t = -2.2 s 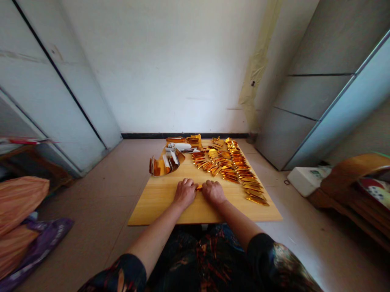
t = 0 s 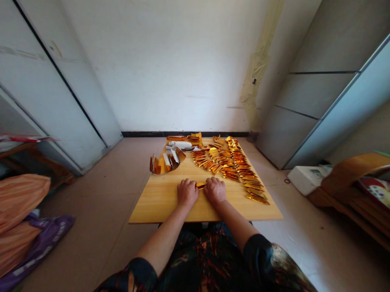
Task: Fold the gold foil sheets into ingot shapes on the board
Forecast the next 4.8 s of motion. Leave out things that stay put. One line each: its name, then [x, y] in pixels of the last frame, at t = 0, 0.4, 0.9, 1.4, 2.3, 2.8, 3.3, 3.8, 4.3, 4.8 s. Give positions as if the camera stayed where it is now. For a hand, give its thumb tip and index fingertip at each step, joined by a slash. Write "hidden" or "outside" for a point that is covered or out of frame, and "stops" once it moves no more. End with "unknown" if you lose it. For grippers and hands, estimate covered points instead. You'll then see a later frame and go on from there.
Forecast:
left hand: [195, 187]/[196, 185] [196, 189]/[196, 185] [197, 189]/[197, 182] [197, 187]/[197, 184] [192, 185]/[193, 187] [195, 184]/[196, 176] [198, 187]/[200, 187] [195, 187]/[195, 188] stops
right hand: [207, 185]/[208, 185] [207, 188]/[207, 185] [206, 186]/[206, 188] [206, 186]/[207, 188] [197, 183]/[196, 184] [199, 181]/[197, 177] [205, 186]/[204, 187] [206, 185]/[205, 187] [203, 183]/[205, 185] [204, 184]/[204, 184]

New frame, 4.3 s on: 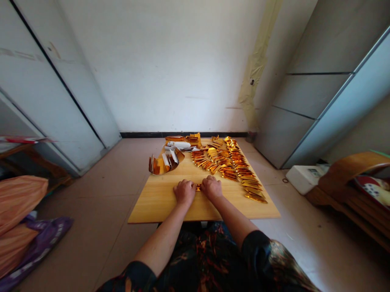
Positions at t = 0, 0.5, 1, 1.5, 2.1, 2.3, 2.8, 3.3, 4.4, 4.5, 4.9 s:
left hand: [195, 184]/[193, 188] [195, 185]/[193, 186] [194, 185]/[193, 183] [194, 185]/[193, 184] [194, 189]/[196, 187] [195, 188]/[197, 187] [195, 188]/[196, 188] [194, 189]/[196, 185] [200, 187]/[201, 188] [199, 187]/[200, 188] [198, 186]/[198, 187]

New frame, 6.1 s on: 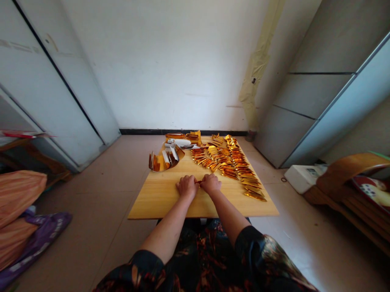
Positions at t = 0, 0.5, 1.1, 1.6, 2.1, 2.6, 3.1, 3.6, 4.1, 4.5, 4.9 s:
right hand: [201, 183]/[203, 181] [205, 183]/[205, 182] [206, 184]/[205, 183] [211, 183]/[208, 184] stops

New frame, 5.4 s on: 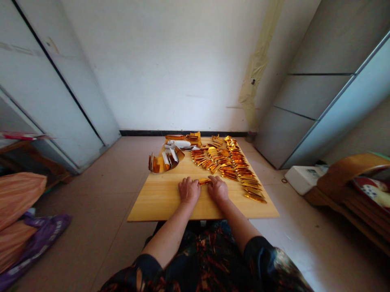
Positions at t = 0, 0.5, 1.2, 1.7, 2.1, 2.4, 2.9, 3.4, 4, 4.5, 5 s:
left hand: [198, 184]/[198, 183] [197, 185]/[199, 182] [195, 185]/[195, 188] [196, 186]/[196, 189] [195, 188]/[196, 190] [195, 188]/[196, 190] [195, 190]/[197, 188] [195, 189]/[196, 190] [199, 183]/[200, 183] [196, 180]/[193, 169] [199, 182]/[194, 170]
right hand: [211, 184]/[208, 178] [210, 184]/[210, 187] [199, 185]/[203, 182] [205, 183]/[203, 183] [207, 182]/[206, 181] [211, 181]/[208, 181] [198, 183]/[198, 181] [205, 177]/[202, 177] [207, 183]/[203, 182] [205, 181]/[203, 182] [204, 181]/[203, 183]

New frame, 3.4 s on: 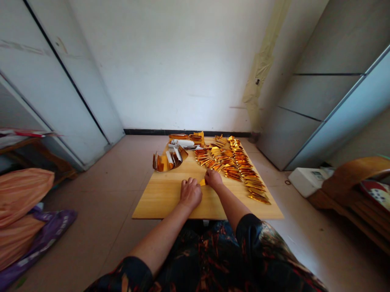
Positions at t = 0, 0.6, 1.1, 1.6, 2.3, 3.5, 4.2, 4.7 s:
folded gold foil sheet: [202, 182] [205, 181] [203, 178] [203, 178] [202, 179] [209, 180] [230, 183] [229, 181]
left hand: [199, 188]/[199, 189] [202, 182]/[203, 183] [199, 180]/[196, 169] [202, 182]/[197, 169] [201, 184]/[197, 169] [204, 184]/[199, 171] [202, 187]/[203, 177] [201, 187]/[203, 178]
right hand: [208, 177]/[205, 177] [210, 183]/[207, 181] [208, 180]/[206, 182] [207, 181]/[206, 183] [207, 180]/[206, 181] [211, 179]/[210, 182] [233, 181]/[234, 186] [233, 178]/[233, 182]

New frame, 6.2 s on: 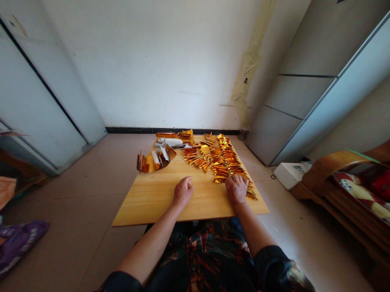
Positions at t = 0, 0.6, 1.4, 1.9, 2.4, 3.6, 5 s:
folded gold foil sheet: hidden hidden hidden [223, 152] [200, 164] [188, 178] [186, 181]
left hand: [190, 187]/[192, 179] [189, 187]/[192, 179] [190, 183]/[193, 177] [190, 184]/[193, 178] [190, 176]/[188, 167] [187, 182]/[187, 173] [181, 181]/[183, 177]
right hand: [228, 180]/[228, 184] [229, 178]/[230, 180] [225, 159]/[223, 156] [220, 154]/[221, 151] [203, 168]/[201, 169] [192, 181]/[194, 184] [194, 181]/[192, 181]

